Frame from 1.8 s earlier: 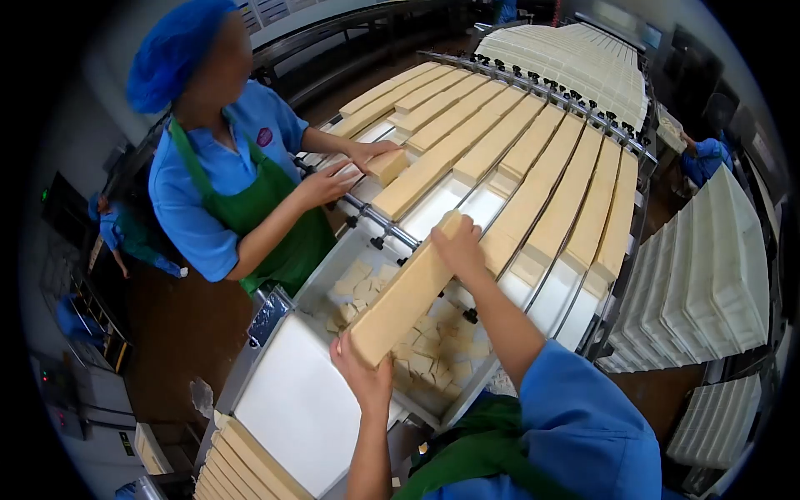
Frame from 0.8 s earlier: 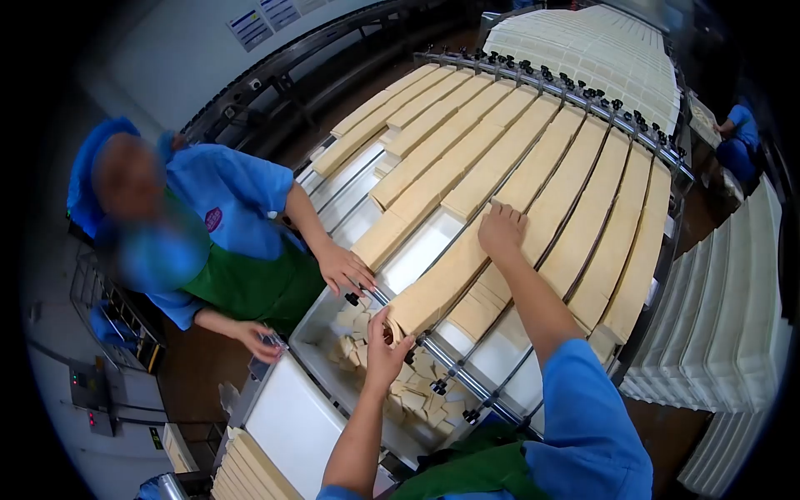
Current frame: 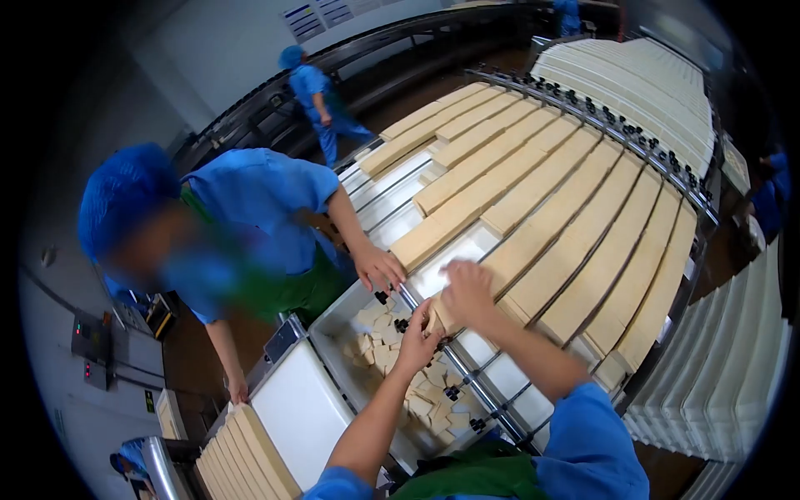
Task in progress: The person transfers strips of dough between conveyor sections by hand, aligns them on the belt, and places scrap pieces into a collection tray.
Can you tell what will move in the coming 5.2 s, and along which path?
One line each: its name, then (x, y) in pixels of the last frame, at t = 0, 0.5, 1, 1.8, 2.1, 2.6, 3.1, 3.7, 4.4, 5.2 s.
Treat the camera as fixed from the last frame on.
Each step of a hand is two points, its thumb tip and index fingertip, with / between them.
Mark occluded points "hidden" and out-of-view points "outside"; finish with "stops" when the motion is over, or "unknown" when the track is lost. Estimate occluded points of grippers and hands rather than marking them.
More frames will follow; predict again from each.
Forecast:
long dough strip stack: hidden (251, 464) (251, 464) (242, 461) (244, 460) (292, 421) (360, 334) (447, 259) (449, 246) (477, 242)
small dough scrap: (434, 320) (379, 392) hidden hidden hidden hidden hidden hidden hidden hidden
left hand: (442, 331)/(429, 299) (386, 395)/(369, 381) (306, 463)/(305, 459) (291, 486)/(271, 489) (295, 486)/(274, 490) (320, 463)/(298, 453) (347, 376)/(311, 352) (401, 308)/(389, 283) (401, 300)/(384, 275) (401, 444)/(397, 447)
right hand: (443, 290)/(446, 270) (436, 323)/(431, 317) (373, 407)/(366, 401) (245, 434)/(240, 415) (237, 433)/(234, 414) (297, 392)/(314, 365) (412, 266)/(447, 254) (437, 276)/(465, 252) (400, 299)/(401, 269) (409, 300)/(404, 286)

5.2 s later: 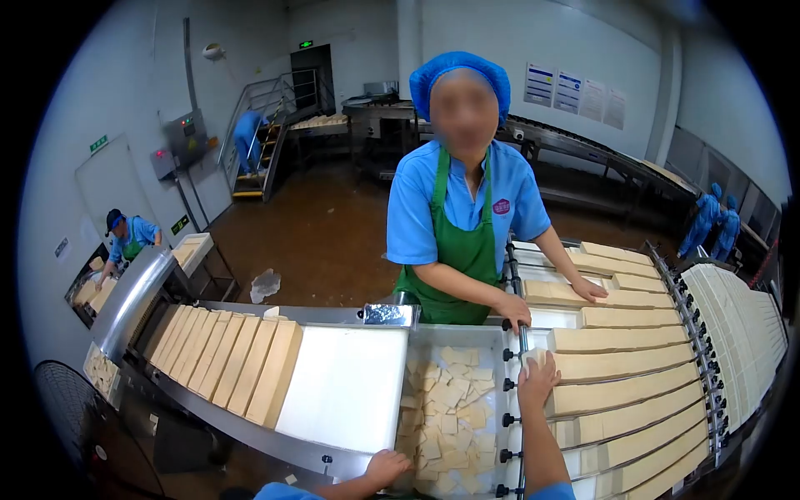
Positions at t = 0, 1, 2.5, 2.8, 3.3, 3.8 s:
long dough strip stack: (275, 372) (275, 372) (265, 372) (268, 369) (271, 368) (320, 376)
left hand: (410, 466)/(405, 466) (406, 468)/(407, 467) (281, 425)/(257, 413) (270, 419)/(246, 405) (277, 414)/(251, 399) (303, 421)/(283, 399)
right hand: (523, 372)/(530, 360) (523, 370)/(524, 364) (514, 370)/(521, 356) (379, 384)/(387, 364) (274, 334)/(285, 319) (331, 350)/(365, 340)

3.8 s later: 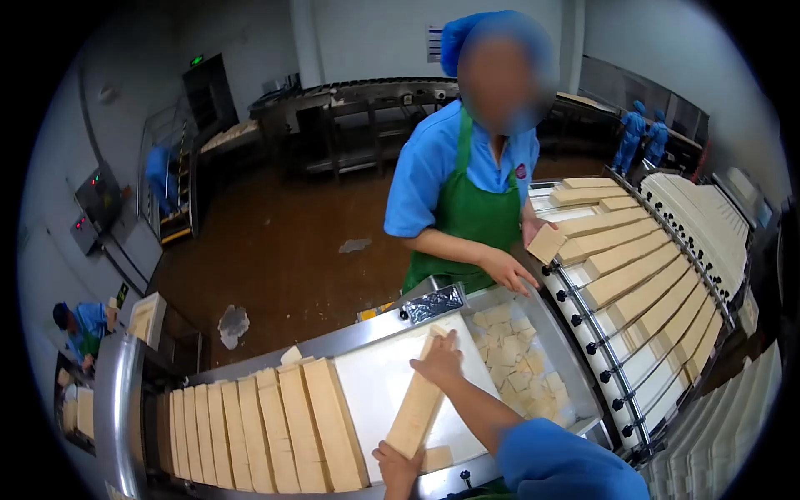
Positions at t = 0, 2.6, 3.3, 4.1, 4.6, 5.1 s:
long dough strip stack: (419, 397) (661, 403) hidden hidden hidden hidden
long dough strip stack: hidden hidden (372, 440) (328, 421) (341, 428) (429, 412)
left hand: (422, 453)/(385, 444) (646, 434)/(654, 417) (530, 416)/(524, 417) (380, 463)/(343, 467) (390, 459)/(353, 461) (425, 448)/(395, 434)
right hand: (414, 366)/(441, 338) (695, 348)/(702, 348) (599, 362)/(592, 364) (361, 395)/(360, 373) (333, 375)/(335, 349) (447, 347)/(464, 332)

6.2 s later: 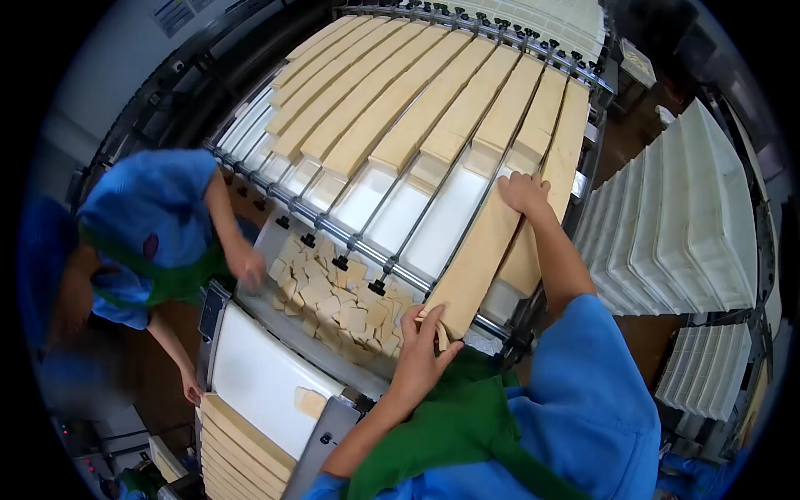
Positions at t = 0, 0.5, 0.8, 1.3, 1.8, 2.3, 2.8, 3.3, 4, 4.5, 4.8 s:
long dough strip stack: (478, 260) (489, 227) (495, 229) (517, 183) (517, 183) (517, 183) (517, 183) (517, 183) (517, 183) (517, 183) hidden
long dough strip stack: hidden hidden hidden (228, 459) (230, 452) (224, 453) (229, 436) (267, 366) (433, 236) (449, 207) (452, 218)
small dough scrap: hidden hidden hidden hidden hidden hidden hidden hidden (392, 309) (422, 265) (384, 282)
left hand: (457, 345)/(441, 307) (472, 296)/(467, 266) (458, 294)/(464, 257) (313, 362)/(288, 358) (282, 462)/(273, 477) (280, 461)/(270, 473) (280, 453)/(268, 458) (304, 406)/(272, 400) (412, 321)/(384, 283) (425, 274)/(412, 242) (384, 300)/(370, 269)
right hand: (502, 179)/(514, 181) (512, 166)/(525, 158) (500, 163)/(528, 149) (377, 238)/(371, 213) (264, 382)/(247, 371) (215, 422)/(205, 405) (219, 392)/(209, 367) (269, 310)/(286, 276) (463, 161)/(479, 164) (470, 156)/(491, 140) (463, 163)/(485, 143)

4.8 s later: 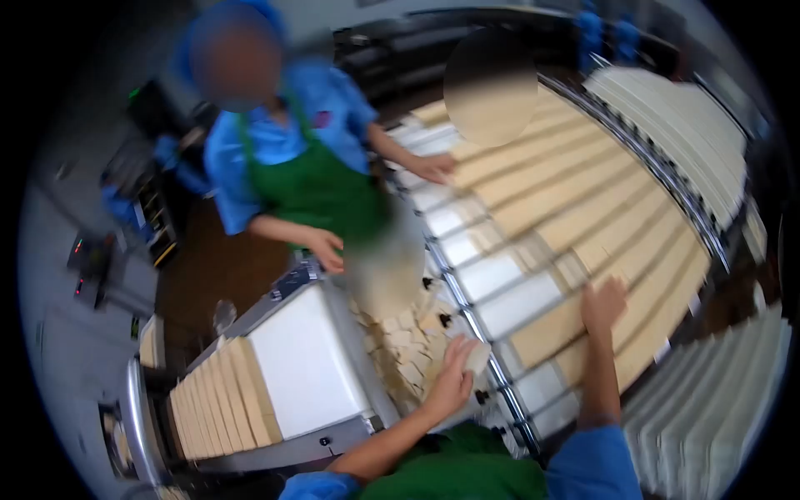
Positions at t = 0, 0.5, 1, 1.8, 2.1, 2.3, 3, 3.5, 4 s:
long dough strip stack: (552, 329) (590, 303) stops
long dough strip stack: (254, 390) (254, 390) (274, 380) (296, 375) (341, 367) (367, 355) (489, 311) (507, 302) (546, 289)
left hand: (467, 371)/(472, 341) (354, 397)/(349, 389) (284, 432)/(261, 436) (290, 427)/(271, 423) (310, 416)/(290, 401) (326, 401)/(301, 377) (446, 360)/(436, 321) (475, 349)/(468, 313) (463, 341)/(455, 305)
right hand: (586, 286)/(611, 277) (433, 336)/(437, 325) (305, 370)/(305, 353) (257, 347)/(260, 320) (315, 326)/(337, 297) (367, 316)/(402, 296) (550, 264)/(567, 267) (568, 261)/(578, 261) (472, 327)/(476, 314)

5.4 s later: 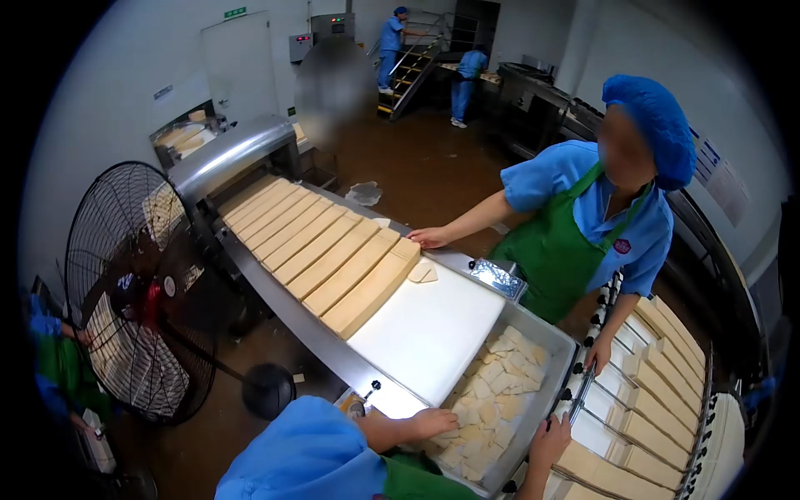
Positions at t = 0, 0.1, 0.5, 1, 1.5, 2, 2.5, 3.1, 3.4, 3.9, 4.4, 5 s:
long dough strip stack: (352, 272) (352, 272) (352, 272) (355, 274) (364, 273) (369, 281) (453, 333) (575, 415) (584, 421) (591, 428) (624, 448) hidden
left hand: (443, 427)/(453, 426) (444, 428)/(453, 427) (427, 417)/(439, 411) (328, 319)/(310, 303) (341, 320)/(323, 297) (350, 323)/(329, 297) (406, 347)/(405, 316) (551, 404)/(573, 378) (561, 417)/(580, 393) (572, 425)/(589, 411) (527, 401)/(541, 385) (394, 352)/(398, 337)
right hand: (544, 427)/(552, 419) (539, 424)/(547, 417) (534, 423)/(541, 419) (456, 375)/(462, 375) (381, 284)/(395, 271) (384, 242)/(402, 237) (491, 316)/(517, 327) (619, 436)/(613, 446) (626, 441)/(622, 447) (621, 433)/(631, 434) (580, 413)/(581, 403) (561, 409)/(576, 405)

